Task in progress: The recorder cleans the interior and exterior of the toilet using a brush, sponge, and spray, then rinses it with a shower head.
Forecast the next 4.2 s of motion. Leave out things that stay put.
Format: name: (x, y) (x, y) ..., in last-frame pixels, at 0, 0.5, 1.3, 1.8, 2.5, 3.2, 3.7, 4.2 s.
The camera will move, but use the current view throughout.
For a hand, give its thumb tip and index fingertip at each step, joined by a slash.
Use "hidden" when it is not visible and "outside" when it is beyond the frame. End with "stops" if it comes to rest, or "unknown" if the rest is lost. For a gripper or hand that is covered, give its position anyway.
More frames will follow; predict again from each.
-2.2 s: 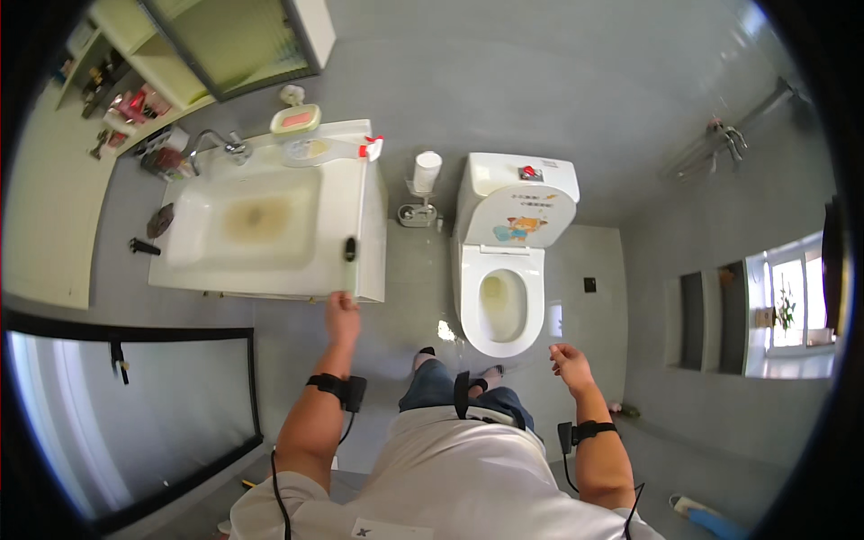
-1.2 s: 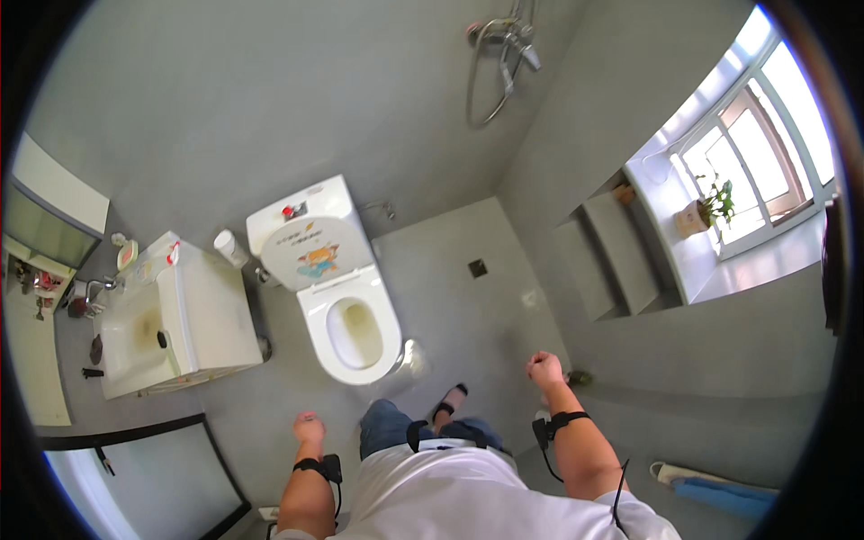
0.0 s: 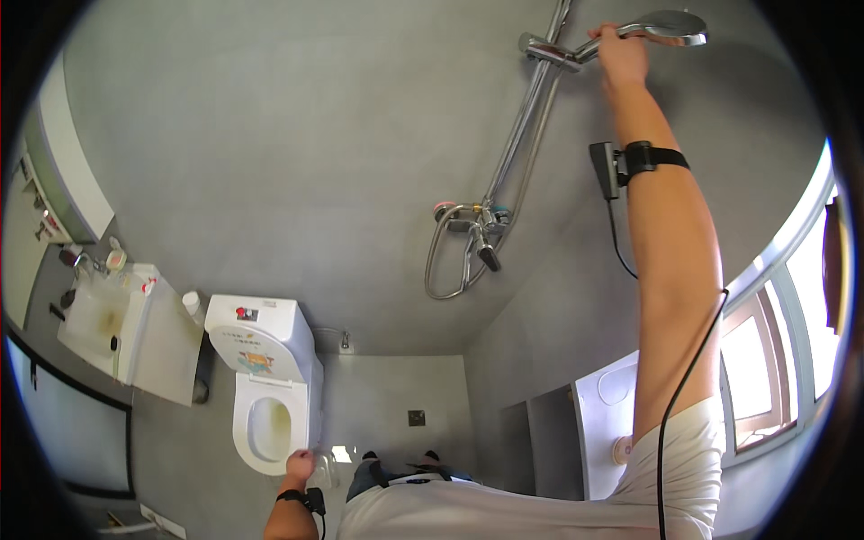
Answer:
chrome handheld shower head: (661, 28) (615, 197) (271, 445) (267, 425) (285, 446) (284, 445) (283, 444) (290, 405)
left hand: (309, 453)/(312, 453) (333, 492)/(329, 492) (296, 447)/(299, 447) (293, 429)/(297, 428) (308, 452)/(308, 449) unknown
right hand: (611, 29)/(606, 28) (578, 222)/(582, 235) (445, 332)/(442, 322) (534, 272)/(524, 277) (273, 415)/(274, 423) (273, 418)/(277, 433) (270, 424)/(268, 433) (326, 423)/(321, 405)

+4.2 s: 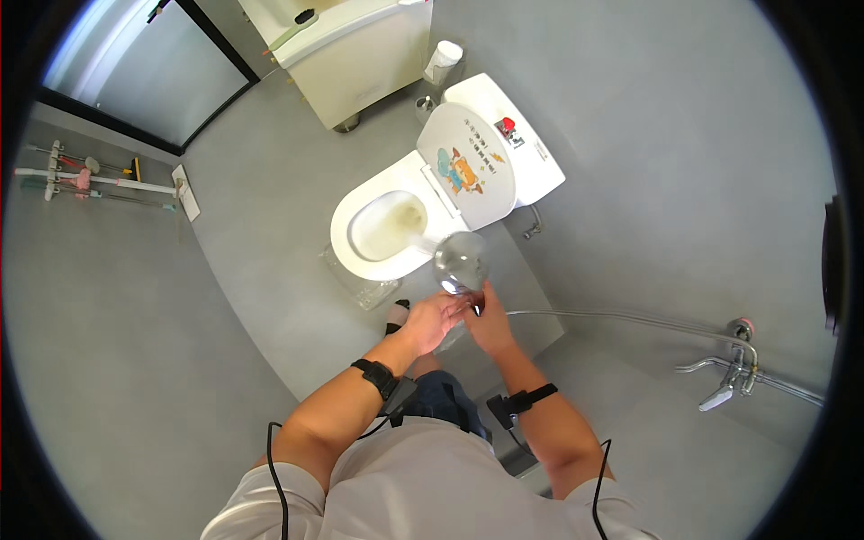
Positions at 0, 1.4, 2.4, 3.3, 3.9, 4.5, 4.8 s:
chrome handheld shower head: (462, 265) (515, 287) (516, 135) (500, 226) (455, 215) (397, 242) (385, 264)
left hand: (449, 294)/(461, 291) (472, 244)/(493, 243) (288, 361)/(293, 356) (271, 338)/(276, 336) (236, 278)/(243, 276) (218, 261)/(224, 261) (269, 273)/(273, 270)
right hand: (467, 308)/(479, 285) (498, 322)/(506, 318) (505, 182)/(521, 184) (489, 257)/(500, 260) (443, 242)/(447, 247) (387, 270)/(398, 276) (386, 289)/(395, 288)

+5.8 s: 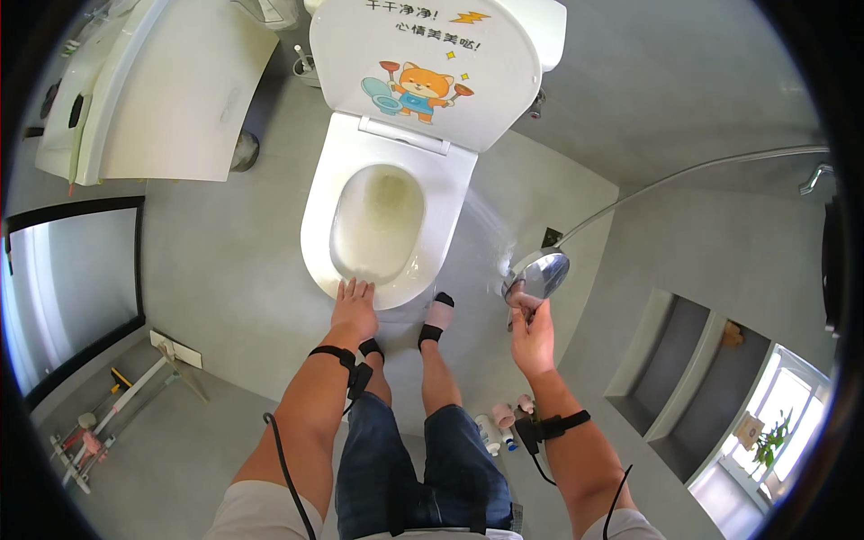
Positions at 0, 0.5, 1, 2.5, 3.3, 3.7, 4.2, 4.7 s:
chrome handheld shower head: (536, 278) (502, 245) (558, 301) (379, 207) (372, 236) (470, 208) (515, 207) (462, 286)
white toilet seat ring: (378, 223) (370, 232) (401, 121) (406, 92) stops
left hand: (368, 310)/(370, 284) (374, 327)/(374, 295) (411, 109)/(417, 84) (438, 28)/(410, 23) (448, 26)/(428, 25) (444, 23)/(422, 19) (441, 21)/(413, 18) (438, 24)/(408, 18)
right hand: (515, 308)/(520, 302) (480, 283)/(486, 276) (519, 325)/(529, 318) (428, 247)/(431, 239) (403, 277)/(404, 269) (473, 251)/(481, 247) (509, 251)/(518, 250) (467, 321)/(474, 316)

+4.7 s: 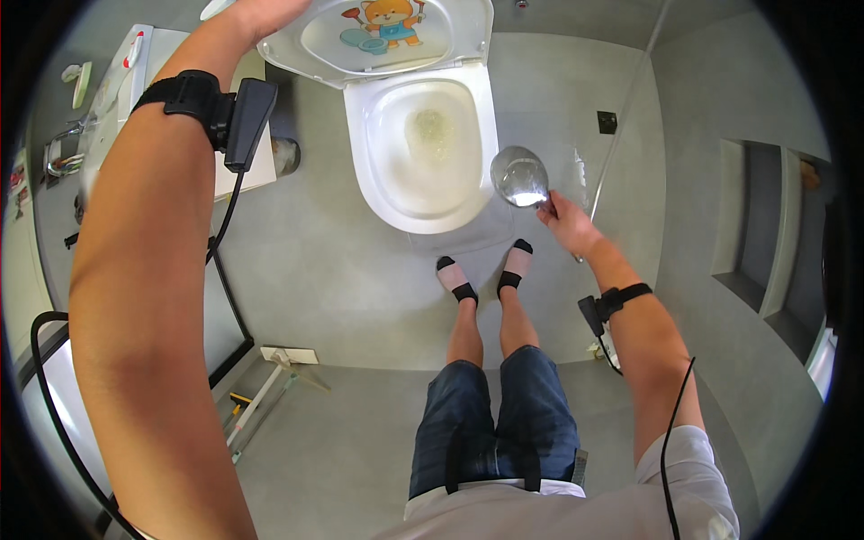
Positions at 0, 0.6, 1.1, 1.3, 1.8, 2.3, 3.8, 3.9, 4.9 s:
chrome handheld shower head: (521, 178) (480, 234) (379, 266) (355, 229) (361, 147) (393, 138) (466, 158) (458, 157) (482, 115)
right hand: (539, 211)/(545, 206) (506, 260)/(510, 250) (418, 261)/(411, 256) (396, 229)/(390, 224) (400, 163)/(399, 155) (438, 145)/(435, 139) (470, 179)/(484, 188) (471, 181)/(484, 194) (490, 153)/(498, 159)

